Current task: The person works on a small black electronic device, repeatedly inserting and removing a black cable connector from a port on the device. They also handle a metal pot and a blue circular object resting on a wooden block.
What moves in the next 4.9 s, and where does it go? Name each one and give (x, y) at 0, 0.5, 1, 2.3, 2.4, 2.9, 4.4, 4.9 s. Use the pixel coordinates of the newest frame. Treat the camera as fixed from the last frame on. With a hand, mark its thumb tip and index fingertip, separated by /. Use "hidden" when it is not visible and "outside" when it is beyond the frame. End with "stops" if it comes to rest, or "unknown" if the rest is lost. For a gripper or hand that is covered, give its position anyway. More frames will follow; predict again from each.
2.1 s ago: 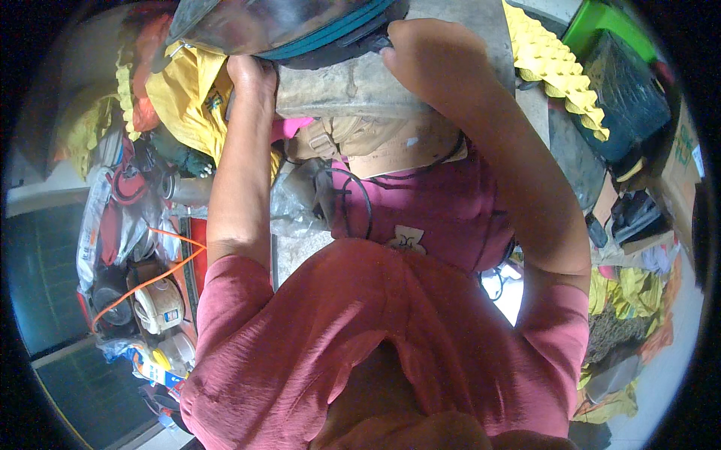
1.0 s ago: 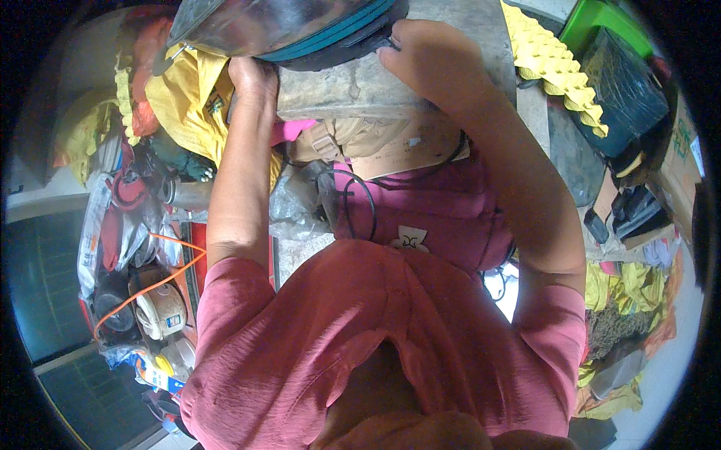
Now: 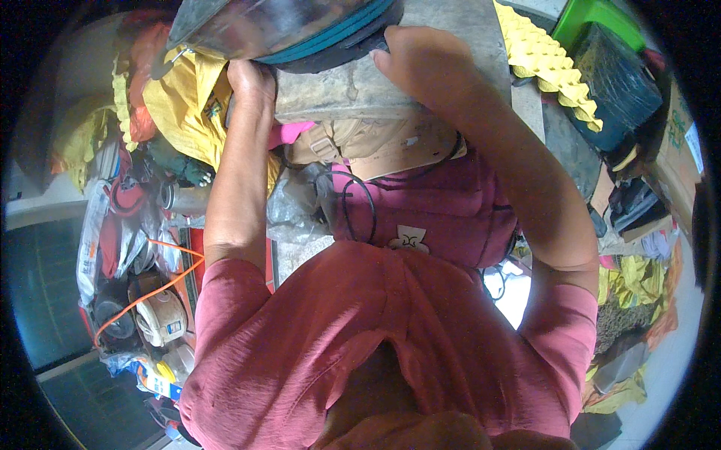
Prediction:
black power cord with connector: (380, 46) (372, 43) (377, 38) (390, 47) (389, 47) (389, 45) (396, 47) (388, 51)
right hand: (378, 56)/(399, 50) (374, 52)/(396, 47) (376, 47)/(399, 42) (396, 57)/(412, 55) (396, 57)/(411, 56) (391, 55)/(409, 53) (393, 57)/(407, 43) (388, 64)/(407, 52)

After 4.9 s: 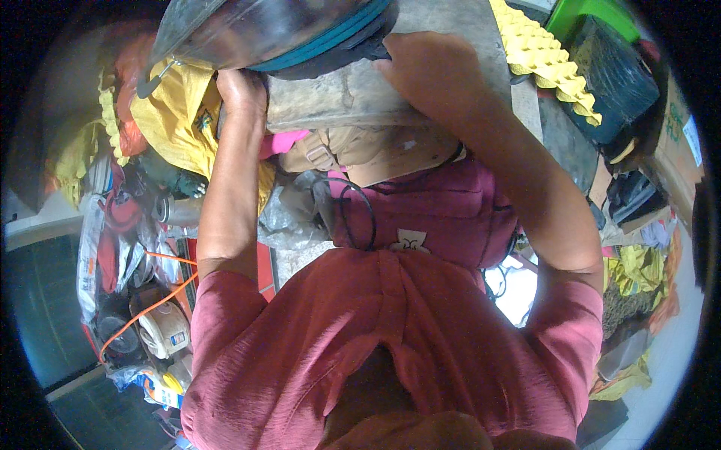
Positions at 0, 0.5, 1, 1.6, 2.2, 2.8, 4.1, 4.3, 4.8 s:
black power cord with connector: (380, 53) (383, 46) (382, 43) (372, 45) (381, 46) (379, 42) (392, 45) (383, 44) (391, 39)
right hand: (380, 67)/(399, 54) (384, 59)/(403, 50) (384, 53)/(402, 43) (374, 57)/(395, 48) (381, 58)/(404, 49) (375, 53)/(399, 45) (385, 58)/(408, 51) (382, 59)/(407, 51) (382, 44)/(403, 38)

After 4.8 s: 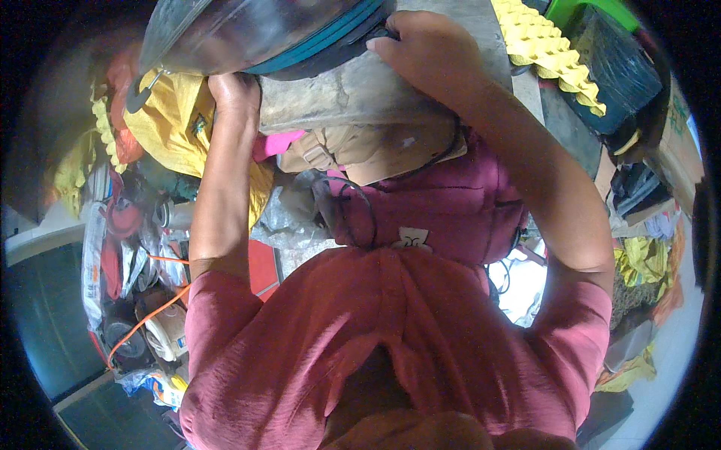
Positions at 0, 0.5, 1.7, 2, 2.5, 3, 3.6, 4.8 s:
black power cord with connector: (383, 34) (381, 35) (381, 72) (319, 139) (383, 162) (400, 153) (392, 163) (397, 165)
left hand: (214, 41)/(223, 33) (214, 43)/(222, 34) (225, 102)/(233, 94) (327, 174)/(286, 113) (384, 191)/(362, 152) (400, 177)/(380, 145) (350, 124)/(346, 95) (332, 84)/(326, 64)
right hand: (373, 40)/(395, 32) (373, 44)/(399, 36) (397, 97)/(378, 53) (338, 167)/(299, 123) (369, 171)/(342, 131) (404, 175)/(402, 142) (420, 181)/(405, 151) (423, 180)/(409, 155)

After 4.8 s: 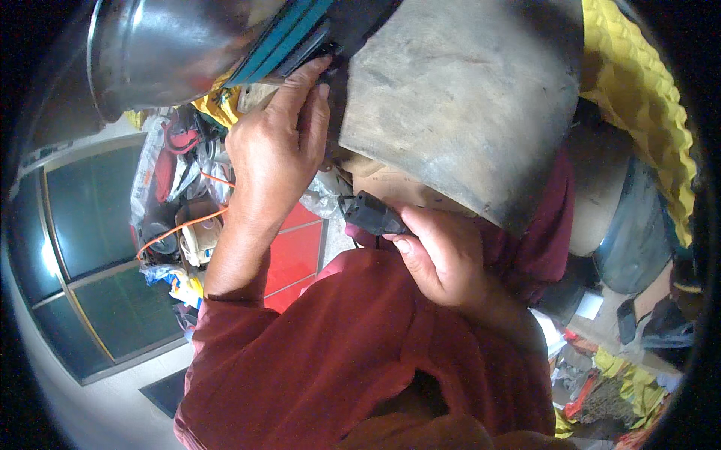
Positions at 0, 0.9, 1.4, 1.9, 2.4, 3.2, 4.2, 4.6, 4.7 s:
black power cord with connector: (370, 214) (373, 215) (373, 218) (376, 215) (378, 217) (376, 219) (376, 207) (384, 177) (378, 188)
left hand: (322, 95)/(321, 68) (310, 114)/(299, 85) (305, 110)/(301, 81) (310, 117)/(311, 75) (310, 116)/(300, 86) (298, 108)/(300, 79) (295, 121)/(297, 94) (347, 209)/(368, 171) (351, 210)/(371, 181)
right hand: (396, 239)/(389, 206) (394, 232)/(378, 200) (396, 237)/(379, 202) (397, 234)/(381, 200) (397, 238)/(388, 209) (397, 238)/(387, 209) (400, 227)/(390, 201) (408, 199)/(370, 212) (406, 205)/(363, 221)

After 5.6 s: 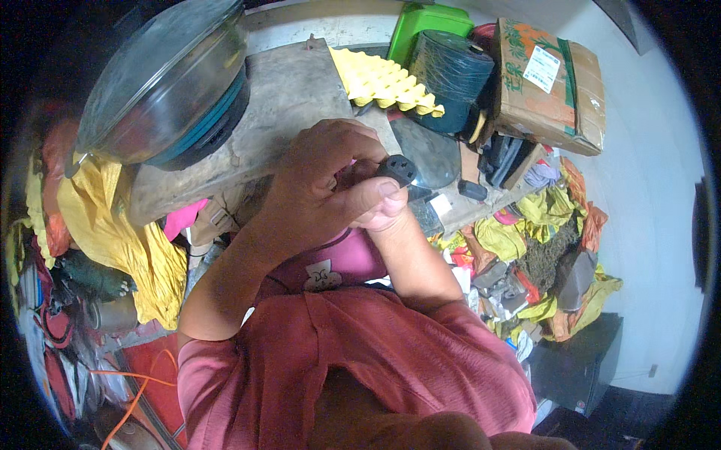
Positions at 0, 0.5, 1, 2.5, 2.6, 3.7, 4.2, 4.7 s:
black power cord with connector: (397, 171) (294, 106) (236, 143) (222, 137) (220, 137) (250, 115) (242, 121) (236, 124)
left hand: (385, 189)/(378, 159) (241, 181)/(238, 161) (125, 172)/(124, 162) (124, 135)/(130, 123) (124, 137)/(130, 125) (128, 125)/(133, 117) (121, 115)/(142, 95) (121, 117)/(140, 99)
right hand: (387, 168)/(356, 173) (302, 127)/(302, 131) (242, 151)/(258, 147) (218, 149)/(236, 140) (218, 151)/(236, 142) (249, 124)/(258, 109) (242, 131)/(247, 111) (238, 137)/(249, 123)

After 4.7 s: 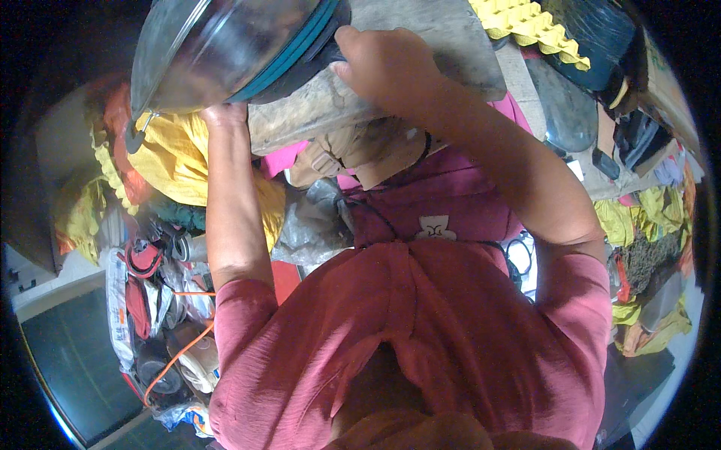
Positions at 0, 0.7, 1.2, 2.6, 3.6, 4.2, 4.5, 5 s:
black power cord with connector: (336, 53) (336, 52) (333, 53) (339, 49) (337, 47) (350, 45) (346, 48) (339, 48)
right hand: (341, 68)/(354, 51) (341, 67)/(350, 45) (338, 69)/(349, 46) (350, 55)/(359, 47) (336, 60)/(354, 43) (346, 57)/(368, 43) (347, 63)/(366, 47) (342, 62)/(362, 48)

